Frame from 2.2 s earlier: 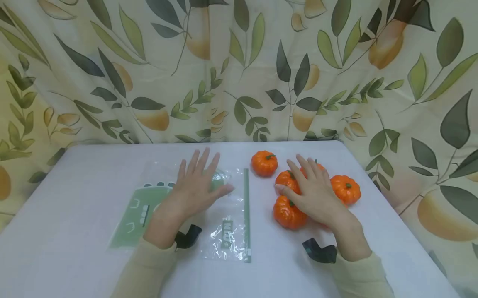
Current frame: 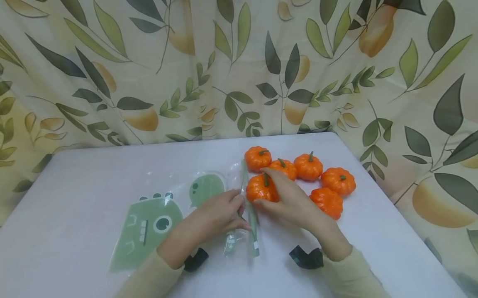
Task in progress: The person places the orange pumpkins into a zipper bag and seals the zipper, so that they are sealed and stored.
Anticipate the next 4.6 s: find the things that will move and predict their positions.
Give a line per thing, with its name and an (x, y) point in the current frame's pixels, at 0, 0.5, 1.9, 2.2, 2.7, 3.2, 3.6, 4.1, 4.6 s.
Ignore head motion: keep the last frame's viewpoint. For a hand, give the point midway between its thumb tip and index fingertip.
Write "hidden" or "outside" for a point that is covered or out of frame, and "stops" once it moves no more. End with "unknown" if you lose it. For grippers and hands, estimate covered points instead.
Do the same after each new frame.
clear zipper bag with green dinosaur print: (190, 214) (192, 216) (190, 206) (191, 210) (193, 210) (192, 207) (189, 210) (192, 220) (193, 224)
small orange pumpkin: (263, 190) (259, 200) (260, 193) (254, 198) (254, 202) (252, 200) (250, 201) (253, 195) (250, 200)
left hand: (254, 221) (262, 206) (252, 204) (252, 203) (253, 211) (252, 200) (250, 209) stops
right hand: (267, 187) (264, 197) (267, 192) (262, 196) (261, 196) (261, 198) (258, 199) (261, 194) (260, 199)

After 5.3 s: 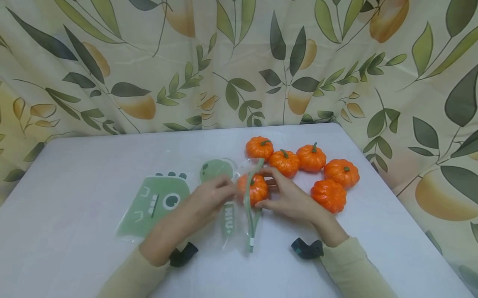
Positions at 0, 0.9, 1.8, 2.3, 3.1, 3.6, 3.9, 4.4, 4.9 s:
small orange pumpkin: (252, 190) (247, 182) (235, 182) stops
small orange pumpkin: (284, 163) (284, 163) (284, 163) (284, 163) (281, 166) (282, 170) (278, 174) (276, 175) (268, 187)
left hand: (246, 199) (249, 189) (252, 193) stops
right hand: (265, 187) (265, 185) (263, 189) (291, 161) (284, 167) (286, 169) (282, 173) (280, 173) (271, 184)

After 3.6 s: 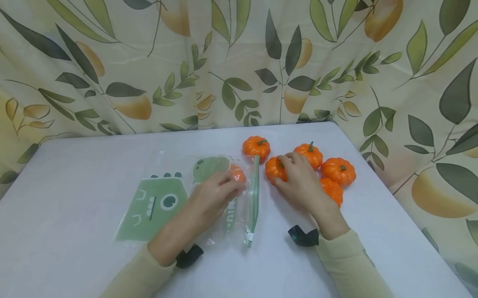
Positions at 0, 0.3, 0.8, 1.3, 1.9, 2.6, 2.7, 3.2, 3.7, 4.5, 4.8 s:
small orange pumpkin: (279, 170) (275, 173) (272, 174) (264, 186) (254, 189) (249, 190) (249, 190) (246, 189) (246, 182) (238, 182) (238, 182)
right hand: (283, 169) (279, 172) (277, 172) (268, 184) (262, 185) (260, 187) (259, 188) (260, 188) (263, 183) (261, 185) (275, 180)

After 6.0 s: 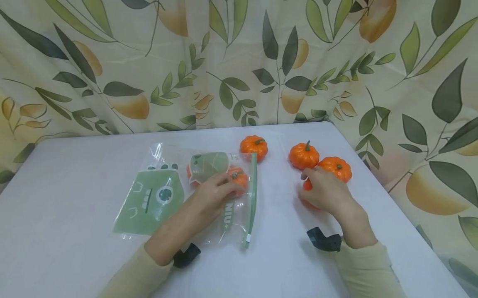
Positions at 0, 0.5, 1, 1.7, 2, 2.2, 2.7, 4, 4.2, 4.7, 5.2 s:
small orange pumpkin: (317, 193) (303, 185) (290, 182) (269, 184) (267, 186) (265, 187) (261, 186) (255, 182) (252, 182) stops
left hand: (250, 195) (249, 196) (248, 196) (249, 194) (248, 198) (253, 212) (254, 219) (244, 204) (246, 206) (257, 222) (244, 211)
right hand: (310, 187) (304, 178) (292, 179) (272, 180) (268, 183) (272, 185) (270, 183) (266, 179) (264, 180) stops

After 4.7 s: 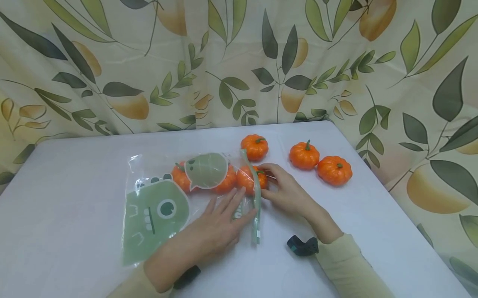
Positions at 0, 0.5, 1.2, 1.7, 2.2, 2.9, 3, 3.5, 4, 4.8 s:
small orange pumpkin: (252, 180) (249, 183) (249, 180) (245, 179) (244, 181) (238, 183) (234, 180) (231, 177) (240, 181) (237, 177)
left hand: (257, 222) (244, 211) (250, 213) (255, 219) (253, 211) unknown
right hand: (266, 180) (265, 183) (264, 181) (264, 183) (263, 183) (260, 189) (258, 189) (258, 188) (267, 186) (265, 186)

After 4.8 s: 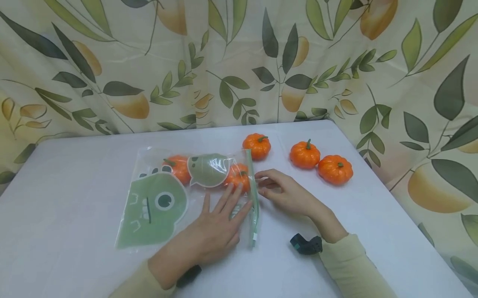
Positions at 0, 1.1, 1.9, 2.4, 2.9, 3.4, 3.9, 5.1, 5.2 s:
clear zipper bag with green dinosaur print: (190, 196) (198, 207) (201, 207) (199, 196) (202, 193) (202, 192) (202, 189) (192, 187) (192, 187)
left hand: (255, 215) (261, 223) (264, 226) (261, 221) (258, 216) (261, 227) (272, 220) (263, 206) (262, 205)
right hand: (265, 185) (263, 184) (260, 182) (269, 177) (270, 179) (275, 177) (267, 167) (260, 165) (259, 164)

